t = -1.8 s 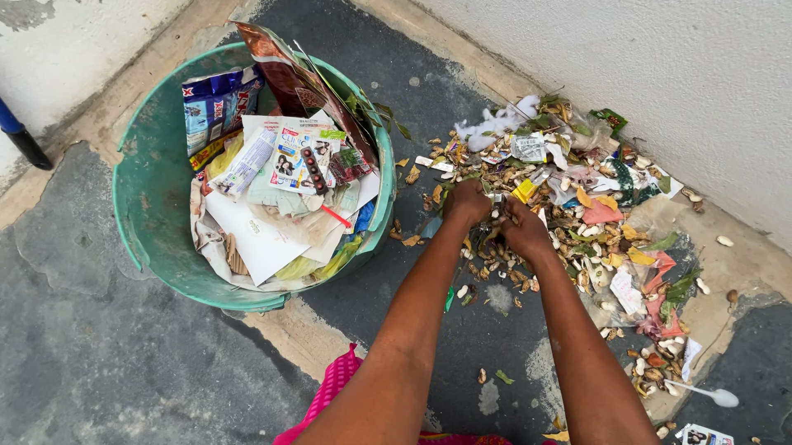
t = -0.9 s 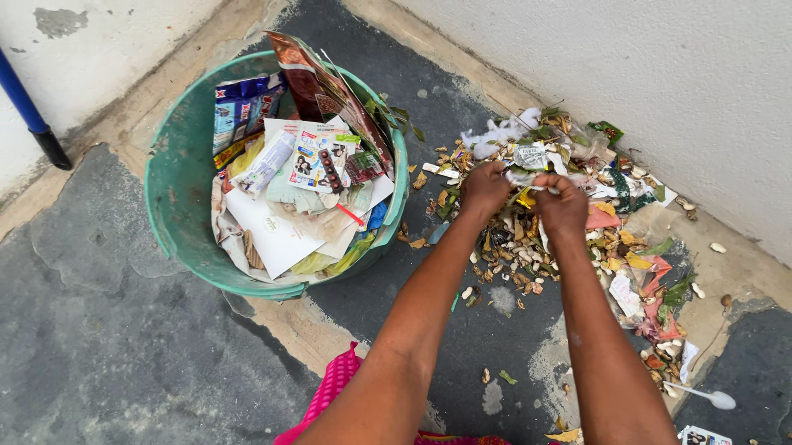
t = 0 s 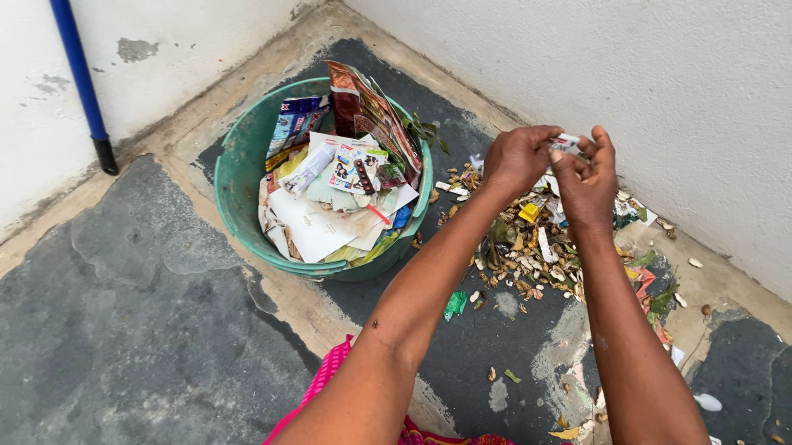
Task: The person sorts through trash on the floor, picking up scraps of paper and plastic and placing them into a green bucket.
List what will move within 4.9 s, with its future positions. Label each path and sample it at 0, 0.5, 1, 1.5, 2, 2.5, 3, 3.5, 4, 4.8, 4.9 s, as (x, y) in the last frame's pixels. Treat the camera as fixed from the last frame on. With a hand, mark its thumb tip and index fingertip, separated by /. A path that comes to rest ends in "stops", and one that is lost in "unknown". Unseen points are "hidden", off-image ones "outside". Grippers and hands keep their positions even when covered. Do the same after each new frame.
white printed shampoo sachet: (566, 145) (551, 135) (461, 108) (360, 138) (321, 202) hidden hidden hidden hidden (303, 210) (303, 210)
left hand: (551, 147)/(560, 129) (543, 127)/(550, 110) (462, 90)/(453, 39) (349, 112)/(367, 100) (316, 179)/(325, 166) (338, 180)/(338, 167) (341, 216)/(349, 175) (338, 196)/(342, 173) (341, 207)/(344, 173) (405, 112)/(401, 99) (436, 110)/(432, 96)
right hand: (552, 157)/(596, 130) (557, 144)/(584, 112) (473, 114)/(476, 94) (382, 143)/(376, 123) (356, 207)/(352, 174) (351, 228)/(341, 185) (361, 219)/(378, 183) (356, 214)/(347, 182) (367, 221)/(360, 188) (395, 154)/(389, 124) (417, 154)/(412, 125)

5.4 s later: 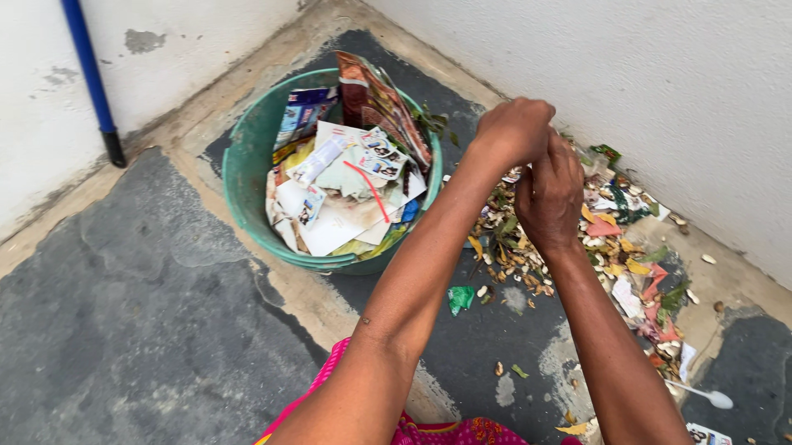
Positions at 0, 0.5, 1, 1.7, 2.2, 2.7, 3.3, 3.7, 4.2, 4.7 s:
small white cotton wad: hidden hidden hidden (556, 209) (554, 208) (560, 196) (534, 133) (448, 116) (370, 191) (367, 187)
left hand: (542, 134)/(542, 128) (506, 177)/(513, 168) (488, 189)/(488, 179) (554, 201)/(549, 207) (513, 168)/(515, 159) (563, 189)/(556, 187) (534, 126)/(530, 121) (437, 103)/(440, 97) (356, 176)/(358, 171) (346, 167)/(349, 156)
right hand: (531, 167)/(535, 136) (552, 194)/(555, 171) (546, 207)/(546, 187) (547, 205)/(549, 189) (552, 203)/(554, 194) (553, 190)/(560, 174) (545, 142)/(552, 126) (455, 127)/(449, 114) (372, 189)/(367, 181) (372, 195)/(367, 177)

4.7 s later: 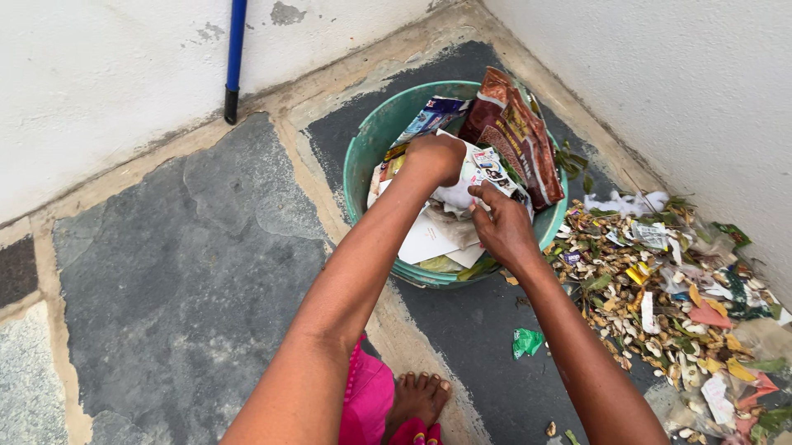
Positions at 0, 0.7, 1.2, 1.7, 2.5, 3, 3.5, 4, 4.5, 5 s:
small white cotton wad: (455, 194) (445, 187) (437, 182) stops
translucent white plastic piece: hidden hidden hidden hidden hidden (715, 268) (704, 257) (710, 245) (741, 213) (678, 176)
left hand: (445, 172)/(450, 161) (577, 157)/(575, 138) (700, 211)/(689, 197) (689, 255)/(677, 244) (637, 278)/(640, 274) (703, 249)/(697, 254) (678, 255)/(673, 242) (671, 252)/(705, 234) (688, 205)/(720, 196) (616, 156)/(659, 146)
right hand: (473, 207)/(470, 188) (566, 181)/(561, 177) (679, 209)/(672, 205) (691, 254)/(689, 246) (672, 285)/(672, 278) (673, 279)/(679, 268) (723, 262)/(715, 252) (685, 253)/(719, 235) (733, 229)/(741, 212) (680, 193)/(701, 164)

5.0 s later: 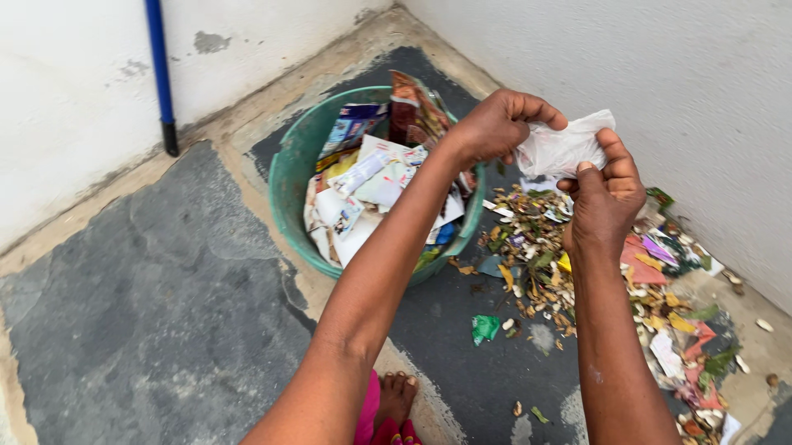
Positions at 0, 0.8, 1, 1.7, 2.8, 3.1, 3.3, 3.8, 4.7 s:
translucent white plastic piece: (563, 146) (405, 161) (394, 176) (373, 204) (385, 211) (388, 188) stops
yellow coffee sachet: (566, 261) (566, 261) (566, 261) (566, 261) (566, 261) (566, 261) (566, 261) (571, 252) (579, 238)
left hand: (524, 136)/(560, 121) (402, 152)/(403, 151) (388, 168)/(390, 164) (392, 180)/(393, 182) (400, 193)/(403, 180) (420, 140)/(423, 124) (466, 108)/(466, 100) (617, 160)/(599, 160) (575, 225)/(563, 241)
right hand: (583, 163)/(598, 133) (436, 174)/(443, 137) (432, 185)/(434, 157) (402, 208)/(397, 189) (395, 225)/(402, 188) (408, 185)/(413, 140) (447, 165)/(453, 119) (571, 188)/(580, 166) (584, 249)/(589, 233)

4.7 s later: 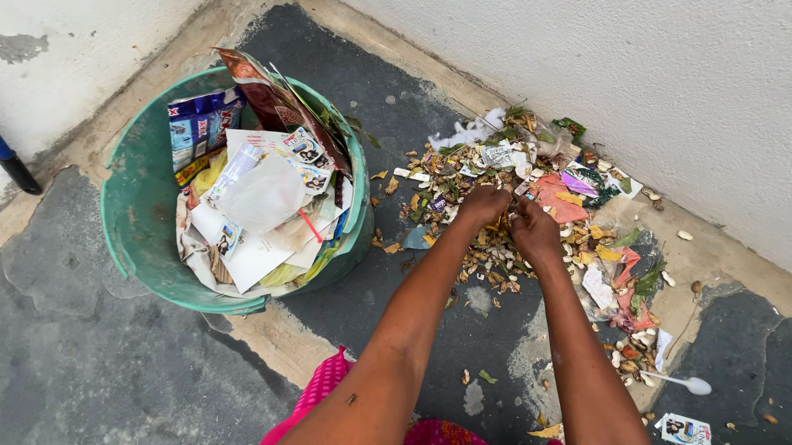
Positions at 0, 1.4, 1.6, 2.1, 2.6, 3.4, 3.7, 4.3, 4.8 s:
yellow coffee sachet: (511, 206) (521, 99) (470, 79) (303, 200) (317, 189) (320, 223) stops
round orange lid: hidden hidden hidden hidden hidden hidden outside outside (613, 393)
left hand: (507, 190)/(498, 208) (540, 113)/(519, 90) (500, 96)/(475, 55) (335, 139)/(315, 142) (332, 168)/(324, 185) (432, 106)/(408, 118) (536, 148)/(518, 147) (601, 252)/(589, 247) (610, 269)/(596, 265)
right hand: (518, 218)/(521, 198) (488, 159)/(493, 133) (441, 168)/(437, 124) (299, 225)/(295, 168) (301, 243)/(305, 194) (380, 199)/(383, 142) (480, 199)/(494, 156) (629, 298)/(674, 285) (630, 415)/(663, 433)

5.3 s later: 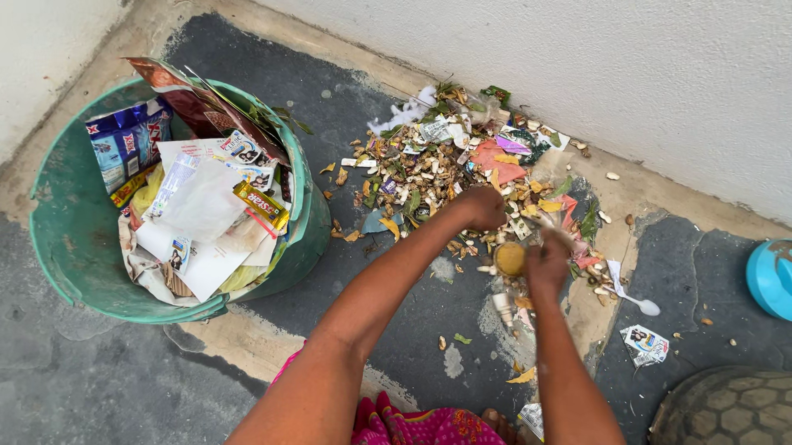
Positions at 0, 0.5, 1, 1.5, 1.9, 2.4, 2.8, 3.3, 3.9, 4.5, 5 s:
small cream plastic fitting: (502, 308) (502, 308) (461, 263) (435, 234) (433, 182) (290, 183) (40, 212) (89, 229) hidden hidden hidden
white plastic spoon: (640, 303) (629, 281) (563, 206) (581, 230) stops
crumpled pink paper strip: (573, 231) (573, 231) (560, 189) (578, 219) stops
left hand: (502, 222)/(495, 222) (477, 382)/(514, 384) (446, 259)/(473, 231) (437, 252)/(432, 242) (449, 184)/(456, 160) (410, 124)/(414, 103) (289, 116)/(294, 102) (229, 176)/(225, 163) (268, 244)/(266, 231) (236, 206)/(236, 195) (266, 139)/(274, 130)
right hand: (535, 252)/(544, 237) (590, 276)/(614, 291) (537, 223)/(537, 218) (442, 256)/(442, 241) (463, 186)/(465, 167) (399, 151)/(393, 106) (273, 140)/(266, 94) (234, 195)/(225, 148) (259, 249)/(255, 236) (231, 230)/(222, 196) (273, 190)/(262, 166)

